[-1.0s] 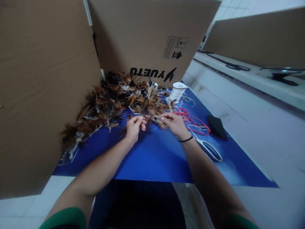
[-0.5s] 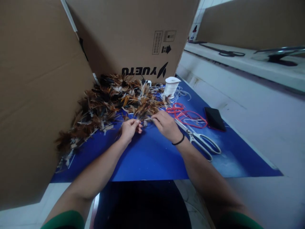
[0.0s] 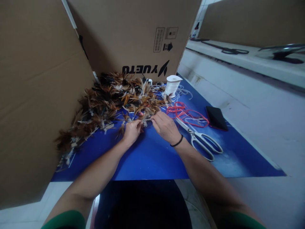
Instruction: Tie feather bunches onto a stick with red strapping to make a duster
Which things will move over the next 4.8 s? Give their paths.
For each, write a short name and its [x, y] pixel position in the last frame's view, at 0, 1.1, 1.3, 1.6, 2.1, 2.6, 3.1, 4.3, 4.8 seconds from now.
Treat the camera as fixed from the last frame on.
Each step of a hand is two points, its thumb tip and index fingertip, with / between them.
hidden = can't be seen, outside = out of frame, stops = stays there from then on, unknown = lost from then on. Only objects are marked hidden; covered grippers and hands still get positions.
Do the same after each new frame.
brown feather bunch: [144, 120] [146, 121] [146, 122] [148, 117] [142, 110] [139, 108] [144, 110] [151, 114] [155, 117]
small pale feather: hidden [150, 133] [150, 133] [150, 133] [149, 131] [148, 127] [151, 118] hidden hidden
left hand: [142, 123]/[144, 126] [143, 125]/[145, 129] [143, 126]/[145, 130] [145, 122]/[145, 126] [142, 117]/[141, 120] [140, 116]/[140, 119] [144, 119]/[144, 123] [149, 122]/[147, 127] [152, 125]/[150, 130]
right hand: [153, 119]/[151, 122] [152, 121]/[151, 124] [151, 122]/[150, 123] [157, 117]/[155, 118] [152, 132]/[154, 132] [153, 129]/[153, 130] [153, 119]/[155, 119] [147, 122]/[148, 122] [166, 108]/[166, 106]

